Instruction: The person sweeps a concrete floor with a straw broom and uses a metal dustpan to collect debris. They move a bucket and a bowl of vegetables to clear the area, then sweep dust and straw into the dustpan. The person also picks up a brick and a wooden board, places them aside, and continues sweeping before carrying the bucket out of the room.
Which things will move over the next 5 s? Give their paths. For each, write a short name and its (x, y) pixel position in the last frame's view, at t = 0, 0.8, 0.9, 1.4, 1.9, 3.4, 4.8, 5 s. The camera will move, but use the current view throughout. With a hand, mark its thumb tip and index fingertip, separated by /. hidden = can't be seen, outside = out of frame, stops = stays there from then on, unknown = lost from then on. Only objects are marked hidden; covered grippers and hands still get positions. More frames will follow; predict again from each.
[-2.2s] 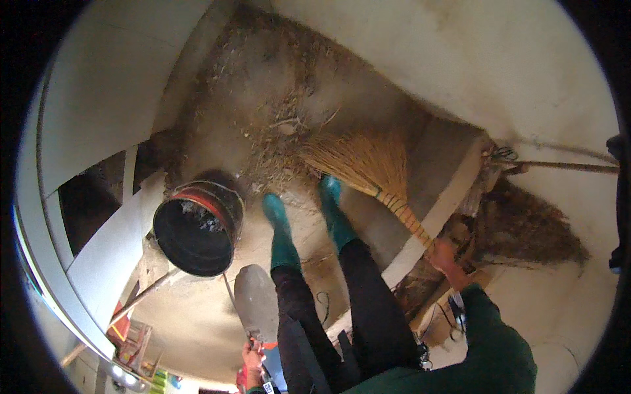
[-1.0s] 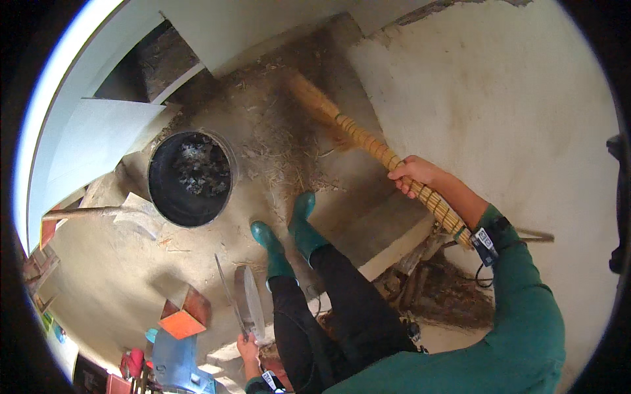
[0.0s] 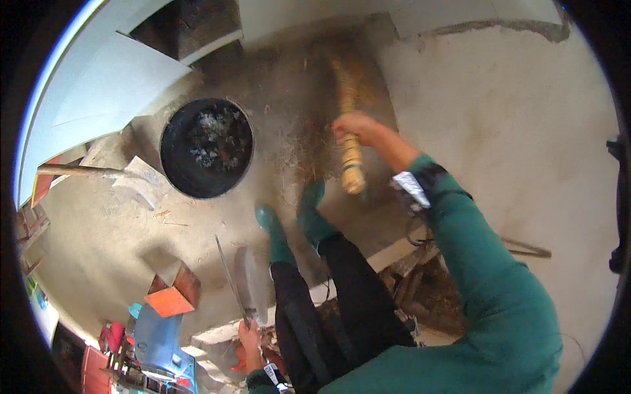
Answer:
straw broom: (347, 106) (336, 119) (338, 133) (364, 135) (365, 224) (318, 242) (309, 239) (304, 239)
round metal lid: (250, 287) (240, 290) (241, 285) (259, 250) (310, 171) (375, 144) (399, 141) (399, 141)
long metal fire tongs: (231, 278) (227, 277) (231, 269) (272, 229) (373, 172) (407, 162) (403, 255) (404, 263)
left hand: (252, 320)/(252, 322) (241, 330)/(240, 332) (239, 324)/(236, 325) (252, 298)/(246, 295) (300, 211)/(297, 204) (402, 140)/(408, 133) (390, 232)/(397, 229) (384, 244)/(394, 243)
right hand: (332, 124)/(335, 125) (347, 151)/(346, 154) (368, 180)/(365, 178) (375, 177)/(375, 178) (378, 285)/(378, 289) (332, 285)/(326, 283) (322, 285)/(316, 279) (318, 285)/(311, 277)

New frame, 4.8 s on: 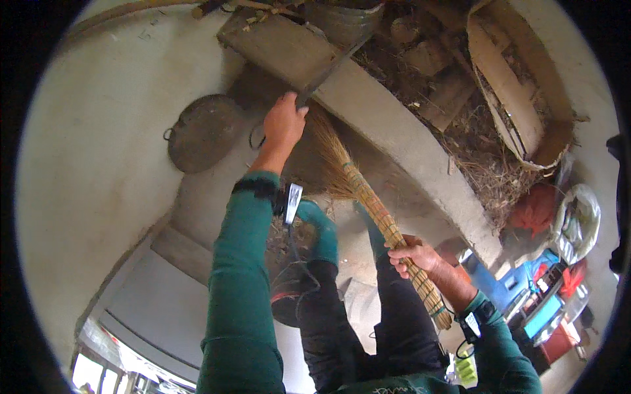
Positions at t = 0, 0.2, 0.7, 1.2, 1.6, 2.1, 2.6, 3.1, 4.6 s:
straw broom: (365, 192) (367, 198) (372, 188) (344, 206) (311, 163) (296, 184) (317, 202) hidden hidden
long metal fire tongs: (333, 66) (346, 64) (322, 105) hidden hidden hidden hidden hidden hidden
black bucket with ash: (288, 298) (288, 298) (288, 298) (288, 298) (288, 298) (311, 316) (400, 362) (454, 369) (486, 365)
left hand: (306, 106)/(295, 93) (329, 108)/(321, 89) (328, 300)/(325, 299) (361, 297)/(366, 296) (326, 276)/(332, 264) (330, 312)/(333, 307) (421, 351)/(426, 344) (462, 360)/(463, 356) (491, 359)/(490, 358)
right hand: (391, 253)/(389, 247) (394, 253)/(390, 246) (397, 239)/(395, 235) (399, 249)/(400, 236) (389, 133)/(370, 122) (370, 125)/(350, 110) (329, 171)/(310, 154) (354, 357)/(351, 354) (469, 358)/(468, 353)

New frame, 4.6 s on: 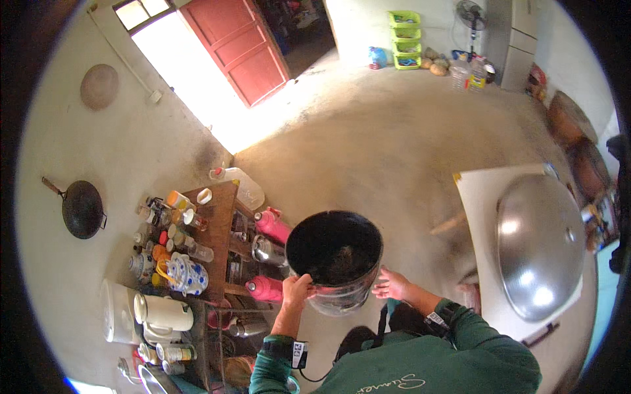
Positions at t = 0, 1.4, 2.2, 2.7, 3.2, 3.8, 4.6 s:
black bucket with ash: (334, 258) (296, 58) (305, 41) (303, 30) (304, 27) (308, 40) (301, 40)
left hand: (308, 276)/(311, 281) (285, 69)/(285, 71) (295, 48)/(295, 49) (295, 36)/(295, 37) (296, 35)/(296, 36) (289, 42)/(290, 44) (281, 48)/(280, 54)
right hand: (381, 268)/(377, 280) (323, 80)/(321, 84) (318, 46)/(318, 48) (313, 33)/(313, 33) (312, 27)/(313, 27) (312, 39)/(313, 41) (298, 45)/(298, 46)

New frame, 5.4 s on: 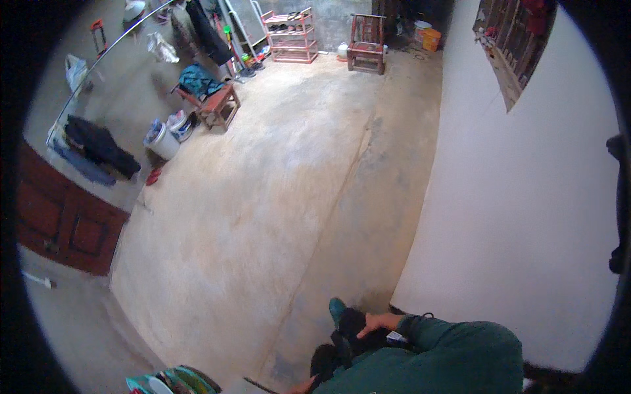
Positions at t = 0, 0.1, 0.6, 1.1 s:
left hand: (324, 369)/(317, 373) (313, 350)/(307, 356) (295, 201)/(290, 211) (336, 88)/(336, 92)
right hand: (358, 335)/(365, 321) (359, 322)/(366, 314) (373, 215)/(384, 229) (406, 99)/(409, 103)

